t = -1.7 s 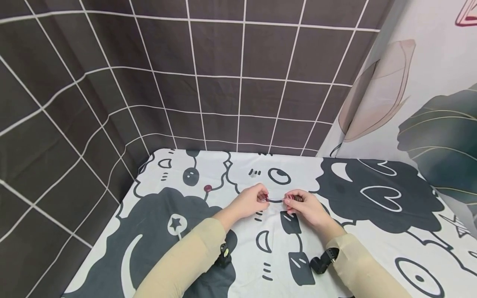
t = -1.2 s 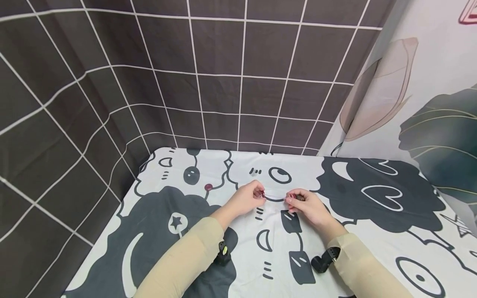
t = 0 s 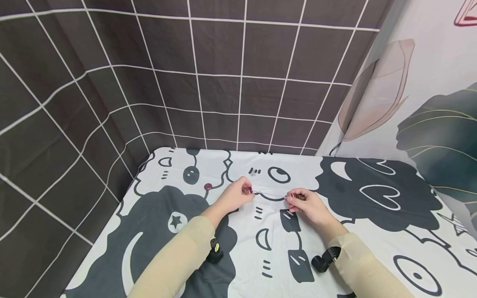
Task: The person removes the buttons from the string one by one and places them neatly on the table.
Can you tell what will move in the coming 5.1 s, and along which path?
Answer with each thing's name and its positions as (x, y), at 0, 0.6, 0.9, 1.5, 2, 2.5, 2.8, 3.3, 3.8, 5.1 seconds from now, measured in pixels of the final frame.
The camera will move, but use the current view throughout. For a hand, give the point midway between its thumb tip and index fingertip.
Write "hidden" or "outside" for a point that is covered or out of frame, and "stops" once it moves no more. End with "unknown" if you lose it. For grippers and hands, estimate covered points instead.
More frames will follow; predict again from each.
dark red button: (251, 190) (245, 186) (241, 185) (231, 182) (221, 179) (220, 179) (218, 181) (218, 184) (217, 186) hidden
left hand: (255, 192) (250, 187) (246, 185) (234, 183) (225, 179) (224, 180) (223, 182) (222, 185) (221, 187) (234, 183)

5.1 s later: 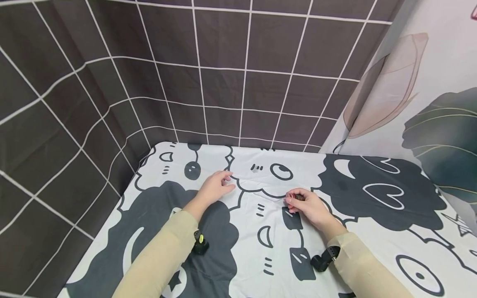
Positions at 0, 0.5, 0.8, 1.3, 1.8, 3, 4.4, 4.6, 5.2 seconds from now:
left hand: (236, 180) (241, 181) (243, 182) (251, 184) (260, 186) (282, 192) (292, 197) (290, 197) (286, 195)

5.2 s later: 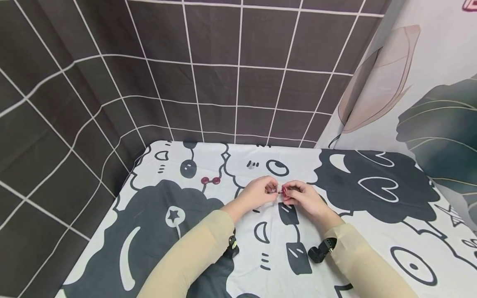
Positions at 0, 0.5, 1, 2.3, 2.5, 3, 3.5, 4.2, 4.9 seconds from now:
pale pink button: (277, 190) (271, 189) (266, 188) (258, 186) (257, 185) (253, 184) (247, 183) (240, 182) (231, 178)
left hand: (282, 191) (276, 191) (272, 191) (263, 189) (262, 188) (258, 187) (253, 186) (246, 185) (236, 179)

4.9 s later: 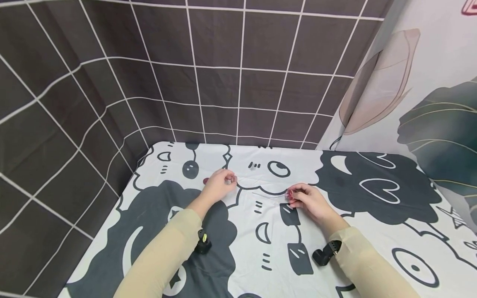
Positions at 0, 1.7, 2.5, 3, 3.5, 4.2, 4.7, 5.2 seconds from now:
left hand: (238, 179) (232, 182) (238, 178) (243, 177) (250, 178) (261, 181) (269, 187) (275, 193)

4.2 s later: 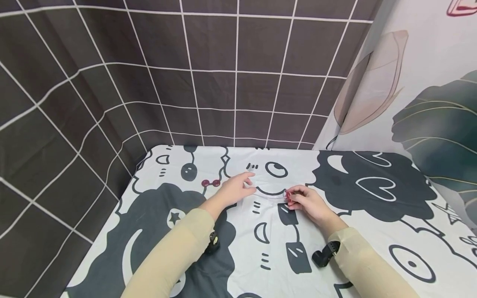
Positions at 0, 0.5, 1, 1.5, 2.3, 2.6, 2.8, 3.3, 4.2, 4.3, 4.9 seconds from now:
bright red button: (288, 196) (288, 197) (286, 197) (286, 197) (285, 198) (283, 196) (283, 196) (282, 196) (274, 193) (272, 193) (263, 189)
left hand: (258, 182) (267, 187) (273, 192) (279, 194) (286, 196) (289, 197) (289, 197) (287, 198) (279, 195) (277, 195) (268, 191)

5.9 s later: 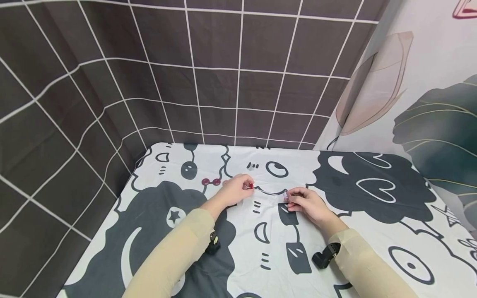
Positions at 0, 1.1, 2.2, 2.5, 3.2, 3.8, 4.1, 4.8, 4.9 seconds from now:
bright red button: (251, 185) (237, 183) stops
left hand: (257, 188) (243, 184) (243, 185) (246, 183) (255, 181) (268, 188) (273, 190) (283, 197) (284, 197)

